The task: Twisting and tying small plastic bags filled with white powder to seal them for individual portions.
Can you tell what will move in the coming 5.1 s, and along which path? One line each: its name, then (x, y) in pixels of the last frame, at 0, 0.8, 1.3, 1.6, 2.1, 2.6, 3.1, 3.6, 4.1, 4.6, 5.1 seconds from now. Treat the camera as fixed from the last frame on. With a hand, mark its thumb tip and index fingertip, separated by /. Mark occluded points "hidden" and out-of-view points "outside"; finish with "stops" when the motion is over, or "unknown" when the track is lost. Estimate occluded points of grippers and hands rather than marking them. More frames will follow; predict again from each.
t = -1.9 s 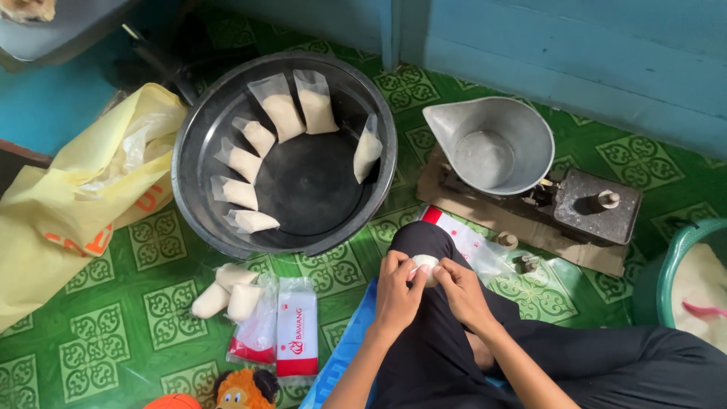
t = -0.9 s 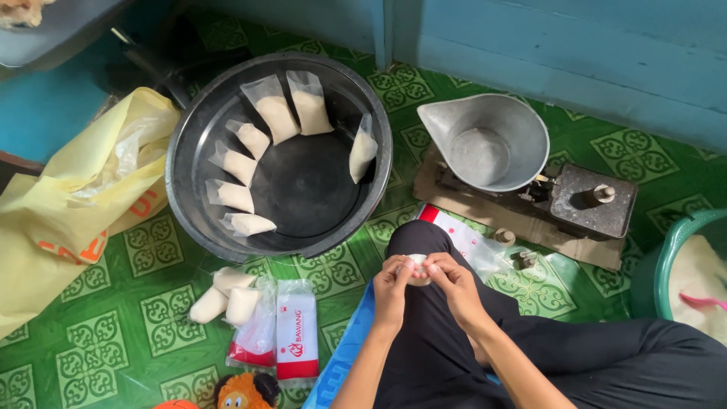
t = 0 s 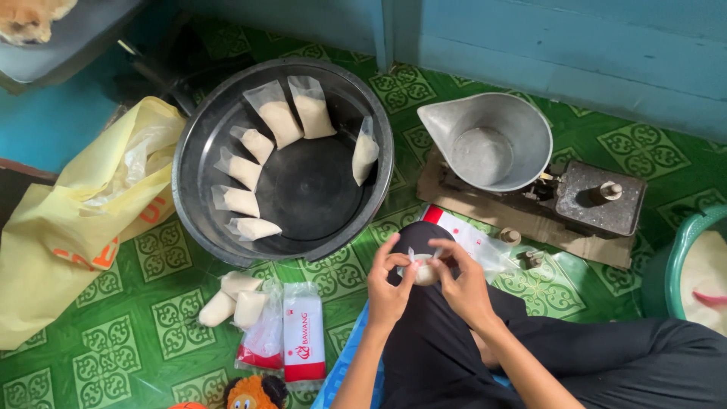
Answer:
left hand: (416, 266)/(398, 238) (430, 273)/(430, 264) (424, 269)/(421, 273) (424, 270)/(419, 277) (428, 274)/(425, 278) (429, 267)/(426, 277) (417, 270)/(412, 271) (416, 269)/(414, 268) (417, 267)/(415, 264) (417, 267)/(415, 265) (418, 270)/(412, 270)
right hand: (434, 261)/(429, 243) (435, 267)/(441, 250) (432, 266)/(429, 265) (435, 260)/(433, 264) (429, 263)/(429, 261) (430, 275)/(429, 270) (432, 276)/(427, 266) (430, 281)/(425, 272) (420, 276)/(430, 271) (423, 272)/(431, 276) (425, 276)/(435, 285)

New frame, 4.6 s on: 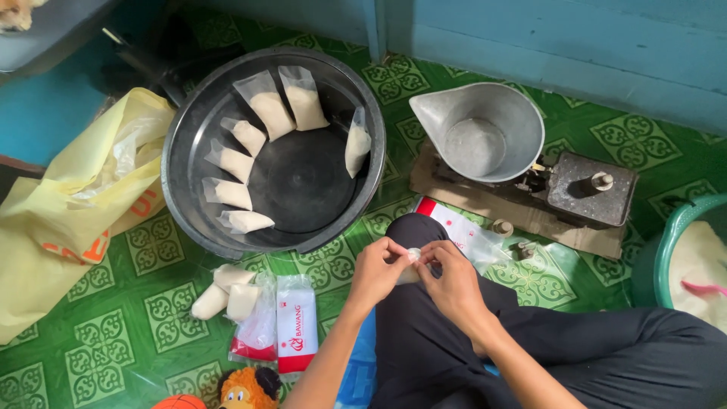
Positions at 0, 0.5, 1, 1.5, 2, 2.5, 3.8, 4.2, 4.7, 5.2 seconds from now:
small plastic bag of white powder: (410, 266) (410, 268) (410, 270) (411, 270) (415, 270) (415, 265) (419, 266) (425, 267) (424, 268) (424, 274)
left hand: (409, 260)/(408, 258) (410, 263)/(404, 263) (406, 259)/(397, 263) (410, 258)/(399, 264) (404, 258)/(394, 269) (407, 273)/(412, 265) (414, 261)/(405, 274) (436, 286)/(423, 273) (420, 266)/(420, 274) (417, 258)/(413, 275)
right hand: (415, 265)/(423, 269) (417, 269)/(427, 277) (417, 279)/(420, 263) (414, 271)/(420, 272) (438, 265)/(432, 270) (426, 264)/(424, 266) (435, 258)/(435, 264) (439, 258)/(435, 260) (435, 266)/(433, 269) (431, 253)/(433, 261)

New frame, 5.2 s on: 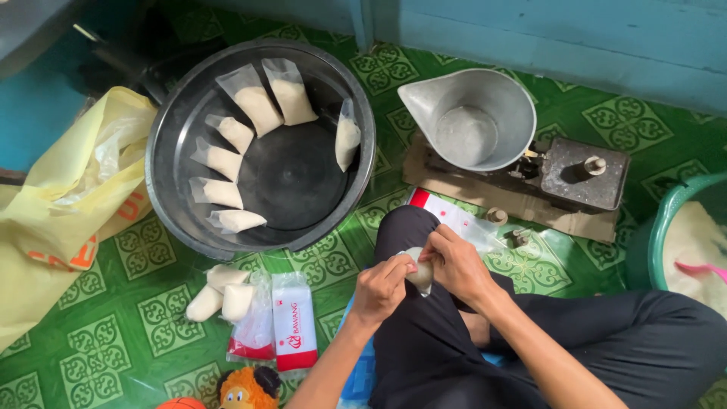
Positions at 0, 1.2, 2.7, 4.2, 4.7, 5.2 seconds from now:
small plastic bag of white powder: (419, 272) (415, 250) stops
left hand: (412, 256)/(409, 273) (415, 243)/(405, 243) (410, 248)/(397, 217) (418, 243)/(413, 244) (410, 241)/(401, 245) (416, 250)/(409, 248)
right hand: (427, 250)/(428, 257) (411, 240)/(418, 248) (413, 241)/(410, 237) (418, 246)/(426, 245) (431, 242)/(430, 251) (422, 256)/(423, 251)

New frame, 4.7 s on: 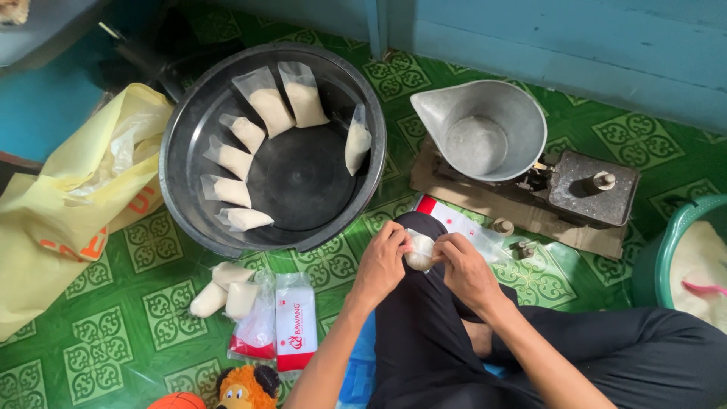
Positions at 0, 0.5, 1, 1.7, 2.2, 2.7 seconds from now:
small plastic bag of white powder: (419, 251) (421, 253) (418, 253) (425, 254) (393, 273) (281, 315)
left hand: (416, 245)/(407, 249) (422, 254)/(415, 253) (418, 247)/(406, 253) (393, 249)/(392, 244) (344, 347)/(332, 348) (340, 346)/(331, 350)
right hand: (437, 247)/(436, 256) (427, 261)/(429, 256) (433, 253)/(429, 259) (411, 276)/(428, 238) (400, 297)/(384, 235) (267, 328)/(271, 328)

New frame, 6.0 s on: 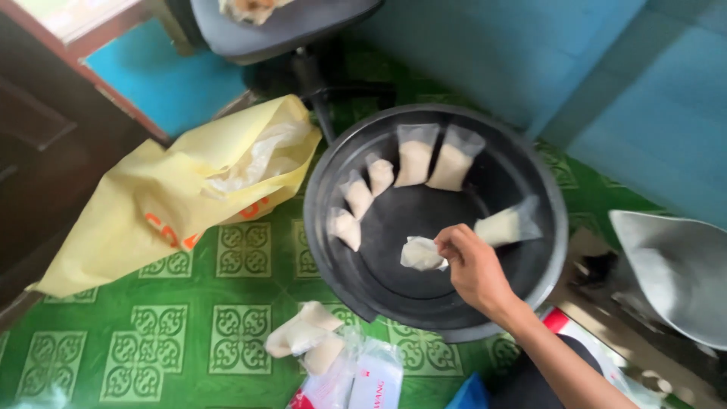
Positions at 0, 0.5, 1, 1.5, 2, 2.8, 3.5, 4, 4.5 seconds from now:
small plastic bag of white powder: (423, 253) outside outside outside outside outside outside outside outside
right hand: (440, 245)/(439, 250) (661, 387)/(660, 392) outside outside outside outside outside outside outside

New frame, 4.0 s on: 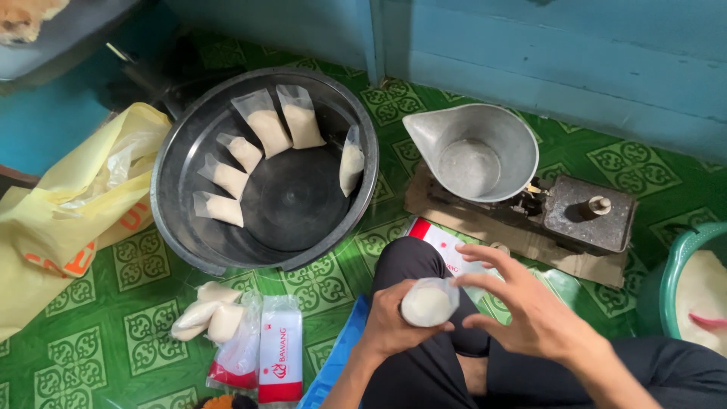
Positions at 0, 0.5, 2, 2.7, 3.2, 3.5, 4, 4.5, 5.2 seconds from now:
small plastic bag of white powder: (428, 303) (439, 318) (376, 306) (436, 299) (451, 320) stops
left hand: (449, 328)/(433, 292) (458, 341)/(442, 302) (407, 320)/(388, 290) (459, 325)/(447, 282) (471, 347)/(456, 305) (469, 347)/(456, 305) (463, 348)/(452, 306) (465, 352)/(460, 305) (467, 331)/(464, 312)
right hand: (471, 326)/(455, 282) (474, 341)/(461, 306) (398, 259)/(410, 231) (460, 315)/(449, 274) (493, 347)/(463, 297) (492, 340)/(476, 316) (499, 363)/(469, 322) (487, 329)/(486, 324) (482, 322)/(475, 256)

